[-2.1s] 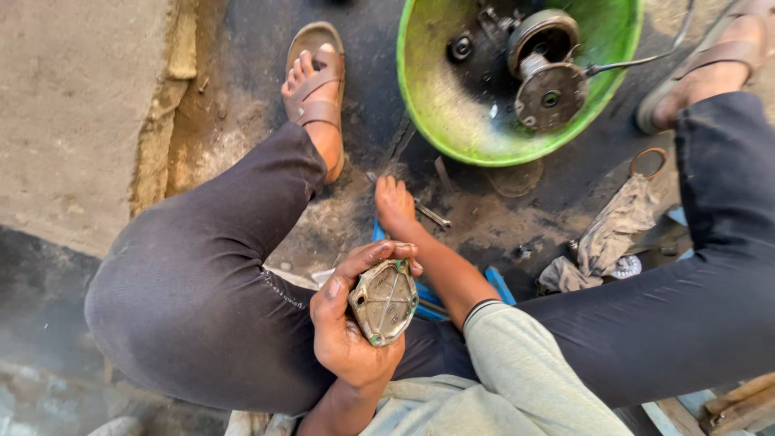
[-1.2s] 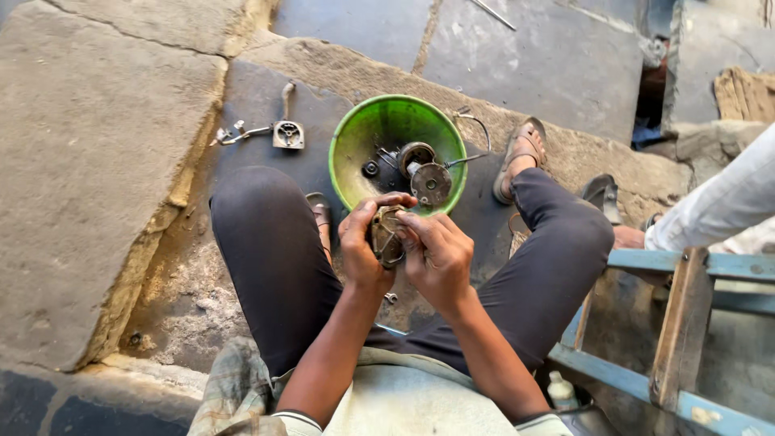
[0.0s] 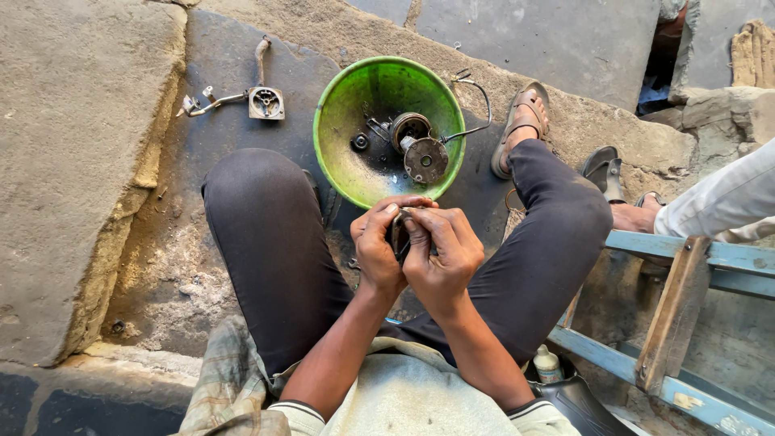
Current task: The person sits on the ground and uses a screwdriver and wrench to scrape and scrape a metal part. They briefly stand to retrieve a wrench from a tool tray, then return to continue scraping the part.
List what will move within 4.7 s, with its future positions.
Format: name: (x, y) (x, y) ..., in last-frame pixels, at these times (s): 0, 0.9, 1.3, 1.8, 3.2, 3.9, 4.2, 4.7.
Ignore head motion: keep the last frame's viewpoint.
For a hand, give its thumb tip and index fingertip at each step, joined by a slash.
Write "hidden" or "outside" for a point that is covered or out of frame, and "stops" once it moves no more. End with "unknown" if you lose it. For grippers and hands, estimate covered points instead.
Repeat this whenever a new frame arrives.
ribbed metal cover plate: (398, 237) (399, 241) (401, 243) (402, 244) (401, 243) (409, 252) stops
left hand: (387, 209)/(417, 202) (387, 214)/(418, 206) (386, 215)/(415, 207) (391, 218)/(417, 210) (391, 217)/(416, 211) (403, 219)/(422, 214) stops
right hand: (416, 214)/(418, 210) (408, 222)/(410, 216) (409, 222)/(410, 219) (416, 226)/(417, 221) (419, 231)/(409, 228) stops

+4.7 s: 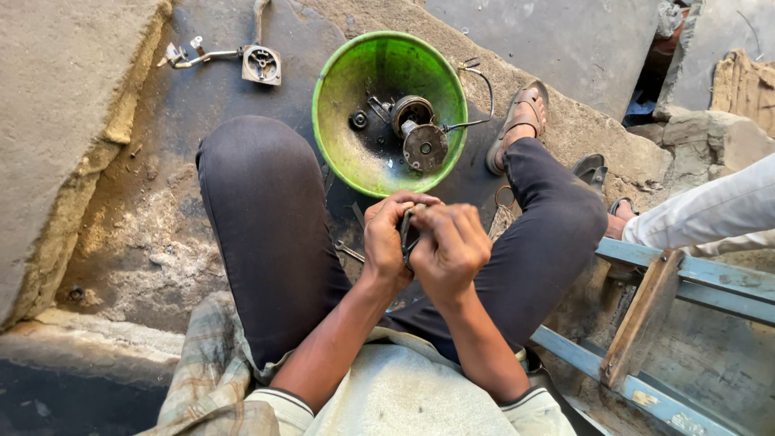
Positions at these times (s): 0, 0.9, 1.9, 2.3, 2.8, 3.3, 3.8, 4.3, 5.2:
ribbed metal cover plate: (408, 236) (417, 234) (410, 234) (411, 233) (407, 236) (410, 248) (414, 251) (415, 252) (397, 225)
blue-handled scraper knife: hidden (434, 192) (450, 231) (456, 276) (444, 270) (430, 277) (430, 278) (428, 282) (427, 284)
left hand: (407, 209)/(429, 203) (406, 203)/(426, 197) (383, 195)/(411, 194) (379, 189)/(414, 195) (376, 184)/(417, 199) (384, 190)/(419, 211) (395, 194)/(427, 218) (402, 196)/(434, 223) (359, 183)/(407, 184)
right hand: (432, 222)/(423, 214) (449, 201)/(445, 198) (449, 242)/(459, 210) (448, 239)/(453, 211) (422, 230)/(424, 205) (420, 236)/(423, 225) (423, 237)/(427, 226) (428, 239)/(432, 228) (428, 304)/(430, 286)

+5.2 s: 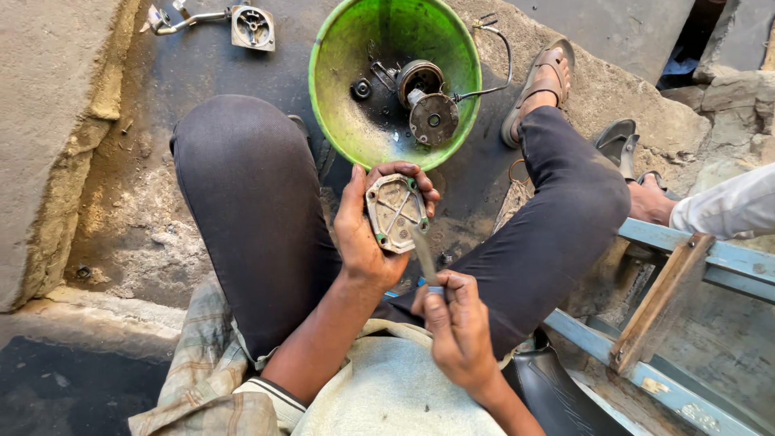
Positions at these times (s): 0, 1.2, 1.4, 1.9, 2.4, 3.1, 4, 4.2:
ribbed metal cover plate: (396, 213) (372, 238) (373, 244) (369, 255) (373, 264) (382, 259) (386, 249) (387, 249)
blue-handled scraper knife: (430, 274) (399, 301) (395, 301) (393, 308) (396, 306) (400, 295) (397, 289) (394, 290)
left hand: (355, 166)/(408, 168) (322, 227)/(368, 221) (331, 230)/(365, 231) (334, 252)/(362, 244) (344, 266)/(369, 256) (346, 251)/(386, 236) (357, 202)/(397, 224) (354, 202)/(395, 223)
right hand: (431, 295)/(433, 275) (402, 324)/(409, 272) (395, 324)/(404, 271) (391, 330)/(406, 277) (394, 321)/(407, 269) (395, 309)/(410, 257) (396, 306)/(397, 259) (392, 305)/(396, 259)

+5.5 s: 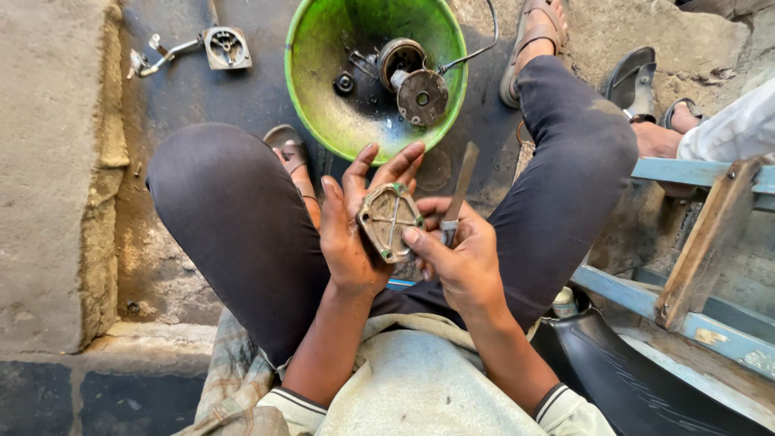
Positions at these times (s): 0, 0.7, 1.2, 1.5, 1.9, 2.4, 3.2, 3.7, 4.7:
ribbed metal cover plate: (391, 223) (373, 213) (375, 217) (378, 222) (370, 217) (367, 212) (361, 211) stops
blue-handled scraper knife: (453, 213) (431, 206) (416, 205) (415, 215) (468, 237) (561, 277) (466, 251) (431, 240) (583, 347)
left hand: (316, 181)/(377, 142) (319, 189)/(381, 172) (328, 185)/(388, 174) (344, 196)/(394, 181) (331, 191)/(381, 177) (317, 182)/(374, 168) (312, 180)/(370, 162) (308, 185)/(363, 167) (307, 181)/(365, 161)
right hand: (413, 235)/(418, 212) (430, 218)/(430, 228) (405, 238)/(438, 214) (400, 235)/(432, 211) (440, 236)/(425, 215) (545, 257)/(573, 220) (456, 258)/(461, 241) (444, 272)/(444, 250) (550, 328)/(582, 291)

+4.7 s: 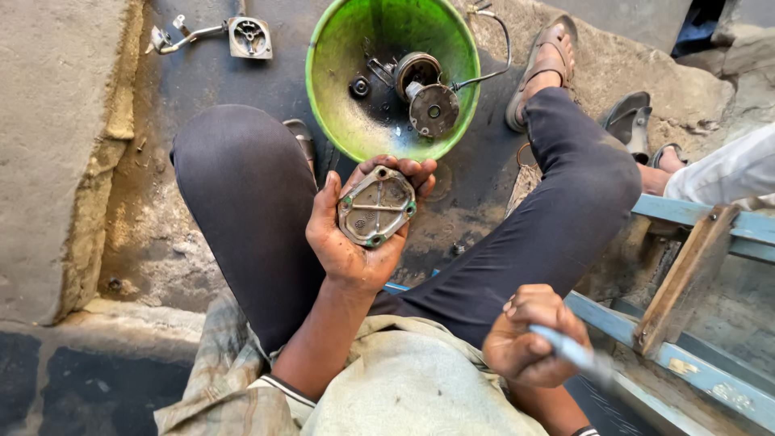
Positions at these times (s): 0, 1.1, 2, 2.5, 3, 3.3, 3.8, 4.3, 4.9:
blue-handled scraper knife: (584, 358) (538, 283) (444, 247) (442, 255) (518, 259) (480, 182) (423, 185) (421, 200) (418, 209)
left hand: (330, 172)/(390, 160) (329, 171)/(392, 153) (325, 165)/(390, 147) (323, 161)/(386, 141) (322, 165)/(388, 146) (321, 166)/(383, 145) (319, 179)/(382, 148) (334, 198)/(389, 164) (346, 201)/(394, 174)
right hand: (552, 339)/(587, 305) (514, 282)/(553, 254) (462, 287)/(463, 257) (462, 298)/(465, 267) (488, 284)/(481, 251) (468, 216)/(456, 193) (434, 200)/(432, 190) (417, 197)/(431, 207) (414, 209)/(417, 216)

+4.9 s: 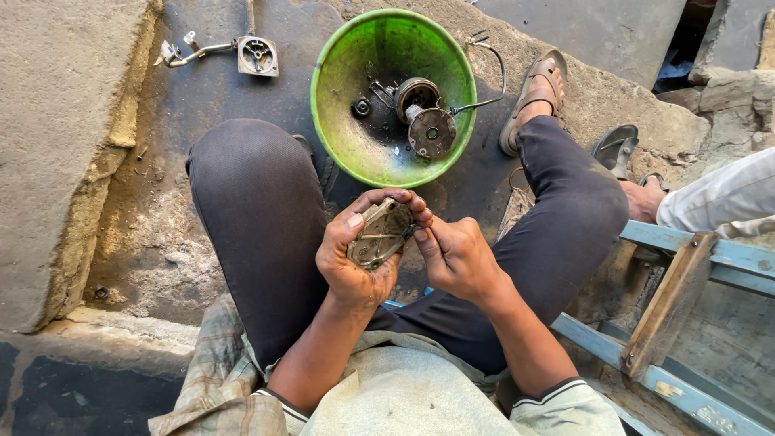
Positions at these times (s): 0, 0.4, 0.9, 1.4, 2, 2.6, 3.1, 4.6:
ribbed metal cover plate: (380, 234) (383, 236) (385, 238) (385, 240) (383, 236) (381, 237) (380, 236) (308, 251)
blue-handled scraper knife: (418, 229) (411, 244) (427, 231) (423, 234) (423, 239) (420, 234) (433, 234) hidden
left hand: (351, 219)/(397, 195) (352, 222)/(401, 198) (351, 225)/(401, 200) (354, 226)/(401, 202) (350, 223)/(397, 198) (349, 223)/(397, 201) (347, 223)/(396, 197) (265, 256)/(305, 219)
right hand: (414, 229)/(417, 236) (405, 250)/(421, 264) (430, 230)/(432, 232) (425, 231)/(427, 226) (429, 237)/(421, 219) (422, 233)/(426, 237) (434, 231)/(437, 243) (396, 228)/(397, 221)

